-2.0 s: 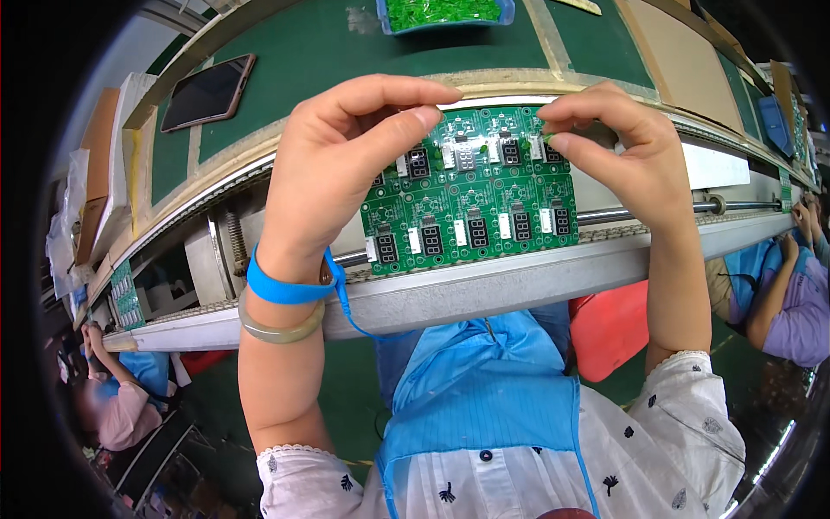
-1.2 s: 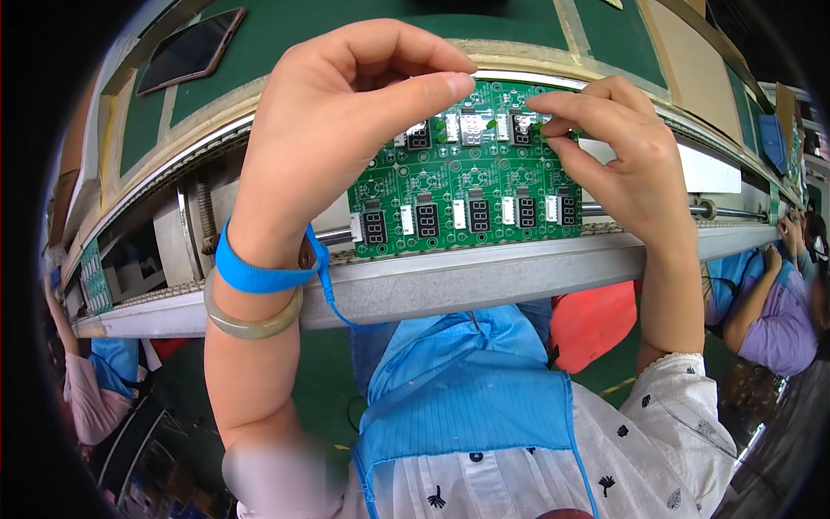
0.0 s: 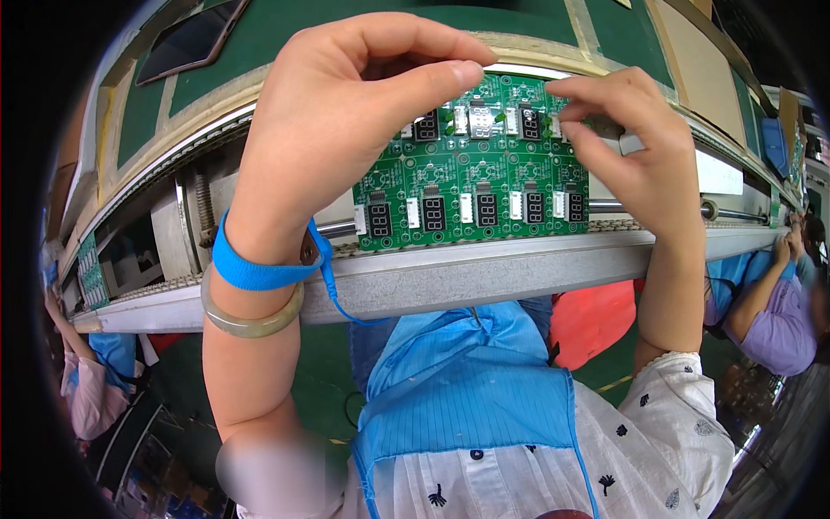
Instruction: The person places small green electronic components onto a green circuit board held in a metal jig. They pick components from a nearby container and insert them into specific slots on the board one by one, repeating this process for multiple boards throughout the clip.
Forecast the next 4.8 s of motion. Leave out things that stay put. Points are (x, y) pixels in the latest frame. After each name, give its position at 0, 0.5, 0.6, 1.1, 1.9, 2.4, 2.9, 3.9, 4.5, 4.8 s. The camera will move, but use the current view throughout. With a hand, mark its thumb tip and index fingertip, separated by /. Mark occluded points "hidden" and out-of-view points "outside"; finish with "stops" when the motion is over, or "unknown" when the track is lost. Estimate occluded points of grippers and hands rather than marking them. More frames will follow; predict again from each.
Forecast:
small green LED: (484, 70) (480, 75) (477, 76) (502, 121) (492, 127) (495, 129) hidden hidden hidden hidden
small green LED: hidden hidden hidden hidden hidden hidden hidden hidden (609, 75) (601, 107)
left hand: (455, 78)/(462, 51) (467, 82)/(467, 62) (465, 81)/(466, 63) (474, 114)/(480, 104) (477, 124)/(482, 119) (479, 127)/(480, 123) (463, 58)/(468, 50) outside outside (467, 47)/(466, 29)
right hand: (575, 128)/(555, 89) (596, 94)/(590, 67) (600, 95)/(594, 70) (604, 92)/(599, 69) (622, 89)/(611, 66) (617, 88)/(605, 64) (624, 86)/(609, 58) outside (624, 86)/(606, 64) (617, 115)/(601, 95)

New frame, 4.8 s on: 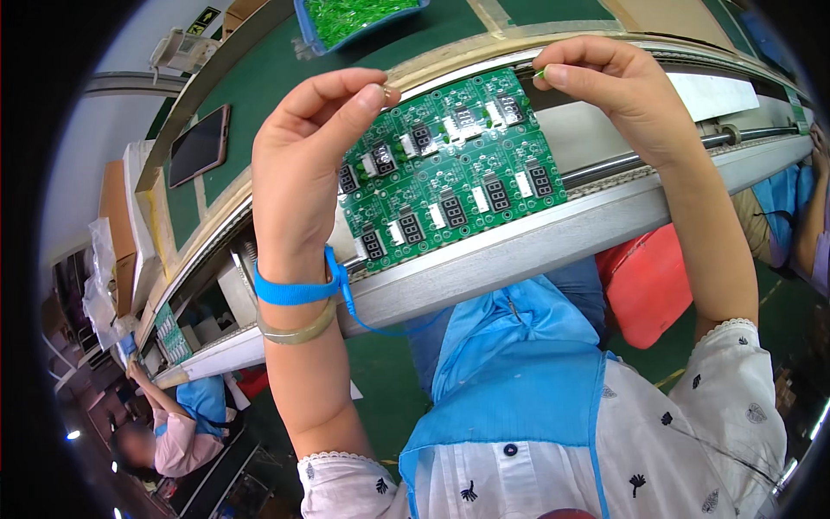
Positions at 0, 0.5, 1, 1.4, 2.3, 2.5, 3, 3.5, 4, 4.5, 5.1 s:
small green LED: (539, 75) (545, 89) (539, 110) (536, 109) hidden hidden hidden hidden hidden hidden hidden
small green LED: (386, 91) (399, 106) (405, 106) (412, 106) (314, 145) (307, 152) (330, 162) (381, 180) stops
left hand: (373, 95)/(373, 77) (384, 113)/(387, 93) (388, 116)/(392, 92) (393, 117)/(396, 93) (303, 157)/(307, 135) (292, 164)/(297, 141) (321, 172)/(322, 156) (361, 192)/(359, 174) (366, 190)/(362, 177) (357, 189)/(353, 177) (365, 192)/(360, 179)
right hand: (554, 76)/(537, 63) (560, 90)/(549, 76) (559, 109)/(539, 78) (553, 111)/(532, 67) (358, 12)/(358, 2) (363, 10)/(361, 2) (354, 0)/outside (424, 49)/(417, 41) (425, 46)/(415, 39) (424, 39)/(415, 36) (422, 66)/(407, 56)

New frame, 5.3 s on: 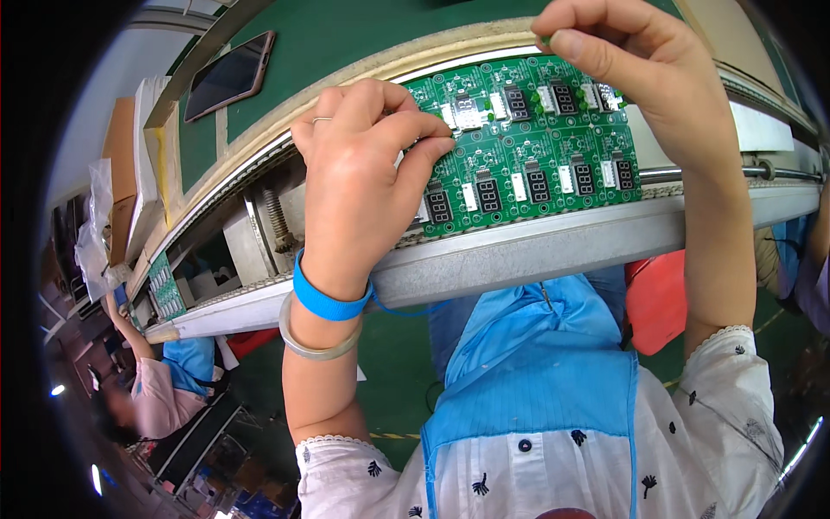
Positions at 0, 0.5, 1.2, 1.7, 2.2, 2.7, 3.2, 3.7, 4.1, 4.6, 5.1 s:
small green LED: (547, 42) (532, 79) (493, 122) (493, 123) hidden hidden hidden hidden hidden hidden hidden
left hand: (436, 147)/(433, 135) (437, 147)/(437, 133) (438, 142)/(436, 129) (436, 141)/(431, 130) (436, 141)/(430, 129) (436, 139)/(432, 131) (430, 139)/(427, 127) (429, 142)/(430, 131) (384, 30)/(377, 20) outside outside
right hand: (552, 34)/(533, 25) (550, 84)/(530, 57) (520, 121)/(481, 101) (517, 120)/(470, 104) (519, 128)/(464, 102) (513, 118)/(444, 100) (537, 81)/(504, 48) (546, 65)/(522, 37) outside outside outside

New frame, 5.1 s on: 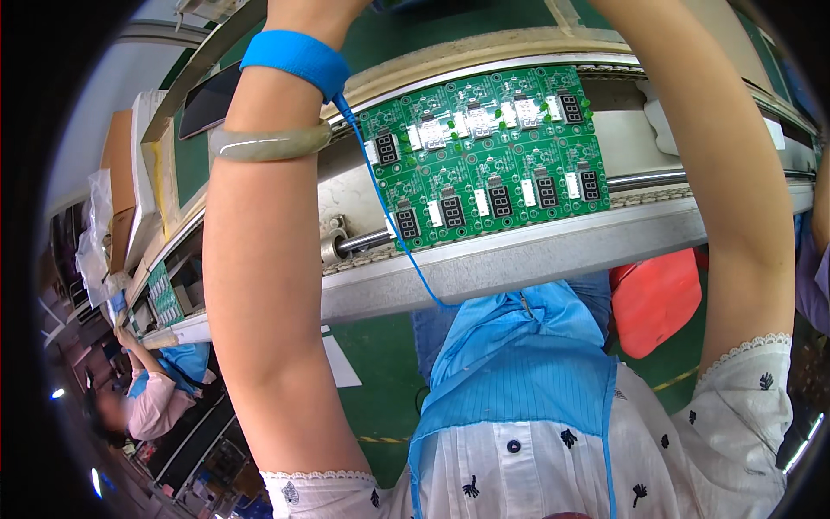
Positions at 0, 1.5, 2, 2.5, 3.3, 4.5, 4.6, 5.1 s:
small green LED: hidden (587, 93) (560, 129) stops
small green LED: hidden (496, 81) (493, 83) (491, 89) (494, 94) (506, 131) stops
left hand: outside (478, 86)/(484, 69) (470, 94)/(474, 72) (480, 94)/(484, 82) (477, 107)/(477, 79) (492, 132)/(524, 97) stops
right hand: outside (594, 96)/(580, 75) (578, 130)/(575, 119) (575, 128)/(571, 116) (590, 108)/(597, 97) (594, 109)/(606, 99) stops

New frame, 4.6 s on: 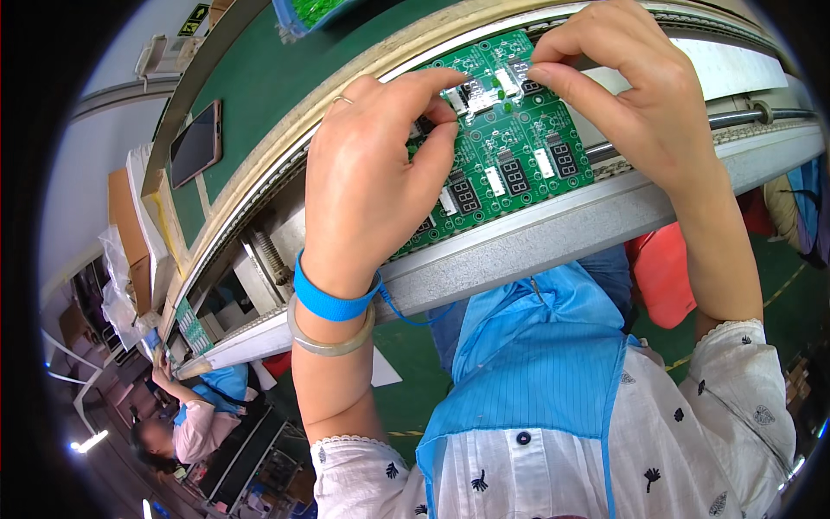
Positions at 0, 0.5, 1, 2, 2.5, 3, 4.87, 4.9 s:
left hand: (441, 127)/(463, 80) (441, 127)/(462, 78) (444, 127)/(471, 89) outside outside outside (461, 85)/(456, 42) (462, 87)/(456, 44)
right hand: (545, 73)/(554, 58) (548, 73)/(556, 59) (548, 71)/(553, 57) outside outside outside (584, 71)/(571, 61) (582, 75)/(570, 65)

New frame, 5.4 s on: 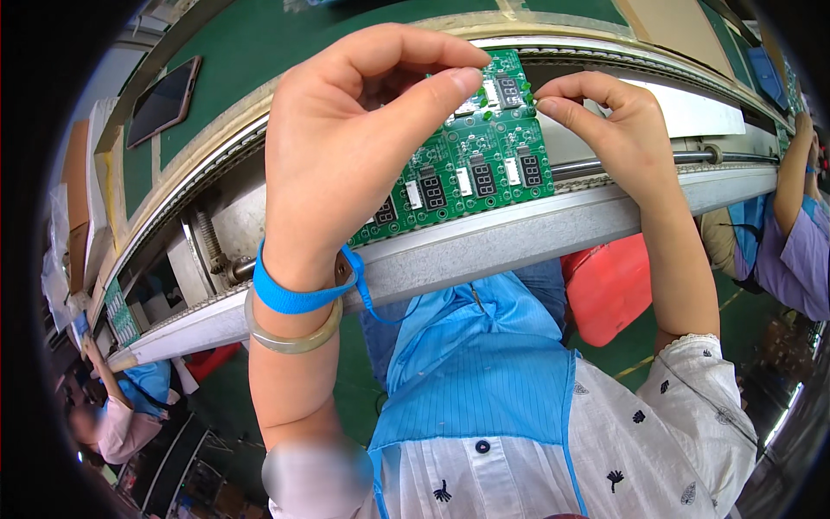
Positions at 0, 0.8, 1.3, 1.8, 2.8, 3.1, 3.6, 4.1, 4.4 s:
small green LED: (534, 103) (531, 105) (528, 105) (522, 110) stops
small green LED: (484, 73) (487, 68) (490, 68) (489, 67) (312, 108) (311, 119) (326, 129) (331, 146) (333, 147)
left hand: (468, 87)/(473, 59) (451, 83)/(454, 56) (460, 80)/(463, 63) (461, 77)/(465, 62) (295, 124)/(303, 101) (297, 132)/(303, 105) (315, 140)/(320, 115) (319, 155)/(321, 130) (318, 155)/(324, 131)
right hand: (542, 106)/(540, 95) (541, 106)/(542, 96) (544, 107)/(545, 95) (539, 112)/(544, 98) outside outside outside outside outside

